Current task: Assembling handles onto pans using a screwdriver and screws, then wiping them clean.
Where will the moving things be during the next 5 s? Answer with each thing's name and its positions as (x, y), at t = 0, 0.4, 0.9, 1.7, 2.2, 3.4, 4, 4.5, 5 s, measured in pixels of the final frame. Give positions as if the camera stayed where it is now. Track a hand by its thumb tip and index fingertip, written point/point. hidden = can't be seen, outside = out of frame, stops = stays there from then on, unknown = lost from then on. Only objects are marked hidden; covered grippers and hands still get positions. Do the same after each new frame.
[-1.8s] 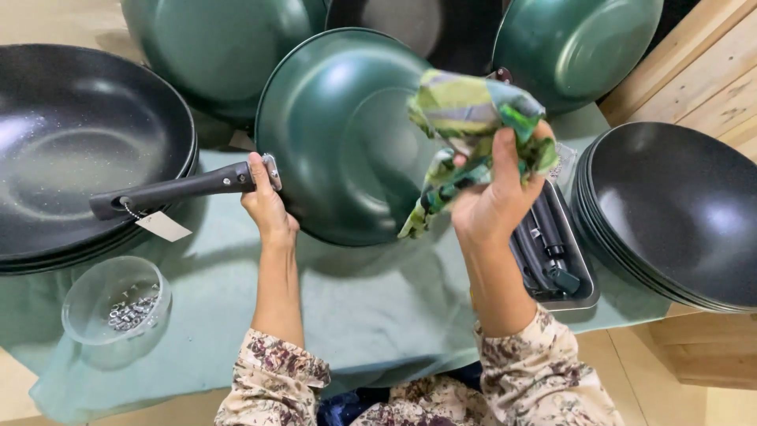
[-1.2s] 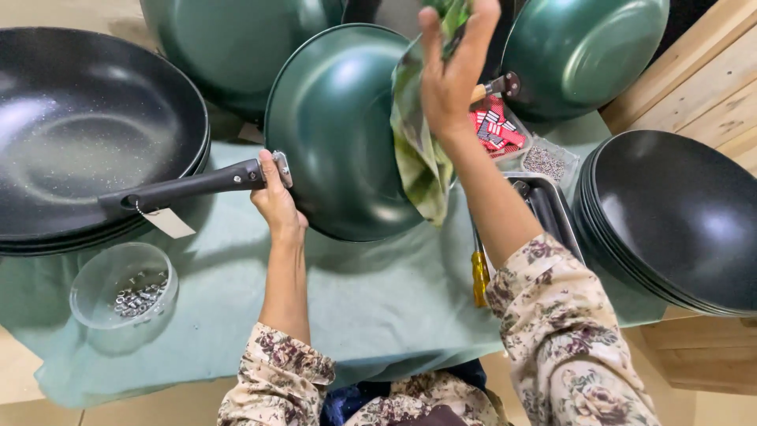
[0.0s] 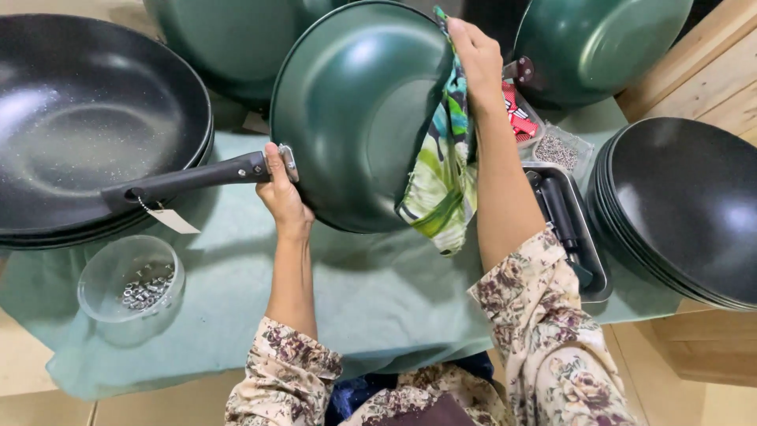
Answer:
green patterned cloth: (442, 160) (420, 134) (456, 201) (406, 169) (413, 207) (421, 163) (382, 155) (378, 126) (396, 134)
right hand: (453, 24)/(444, 23) (372, 92)/(375, 61) (469, 124)/(480, 103) (345, 187)/(338, 169) (366, 226)/(356, 208) (370, 184)/(374, 146) (319, 174)/(310, 148) (297, 107)/(294, 96) unknown

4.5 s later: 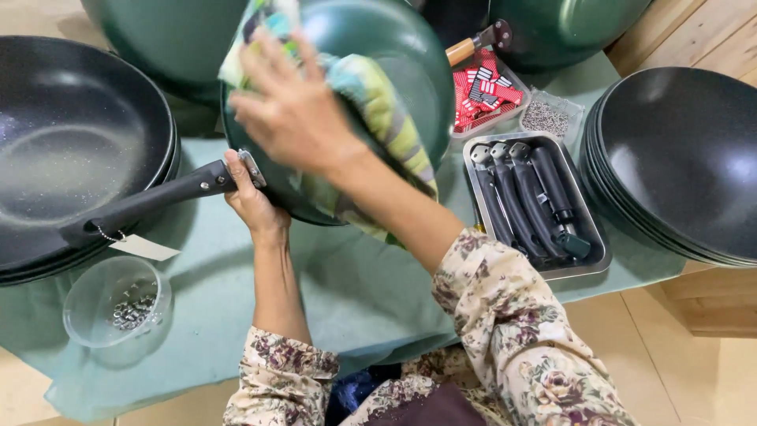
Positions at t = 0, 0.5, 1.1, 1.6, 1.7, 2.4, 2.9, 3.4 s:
green patterned cloth: (337, 112) (357, 118) (382, 126) (429, 137) (442, 148) (429, 126) (405, 120) (368, 191)
left hand: (229, 157)/(247, 160) (234, 157)/(252, 171) (233, 157)/(252, 166) (238, 150)/(262, 171) (238, 150)/(261, 170) (240, 151)/(258, 173) (237, 151)/(256, 170) (240, 154)/(256, 157)

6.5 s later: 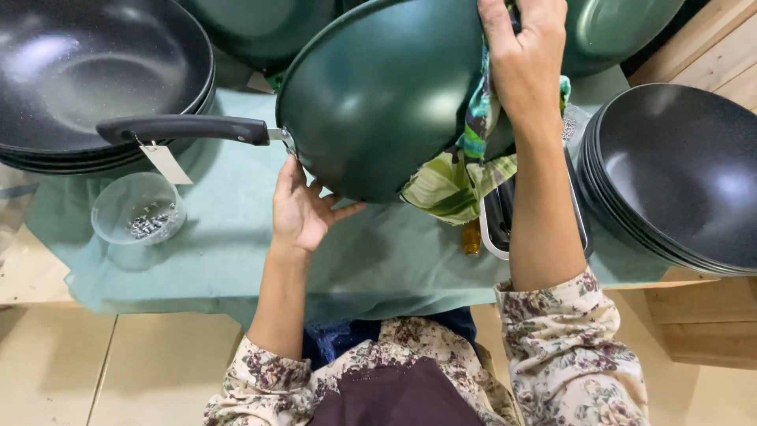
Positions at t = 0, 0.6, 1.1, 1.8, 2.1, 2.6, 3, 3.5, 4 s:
green wok with black interior and tagged handle: (390, 101) (390, 167) (392, 163) (366, 94) (361, 81) (358, 75) (366, 81) (366, 78) (377, 78)
green patterned cloth: hidden (464, 197) (472, 206) (445, 224) (456, 222) (437, 223) (437, 170) (395, 77) (420, 83)
left hand: (290, 158)/(312, 146) (284, 178)/(308, 179) (324, 216)/(340, 203) (334, 182)/(328, 164) (327, 172)/(319, 154) (329, 167)/(325, 150) (332, 171)/(333, 158) (329, 170)/(328, 158) (334, 171)/(337, 170)

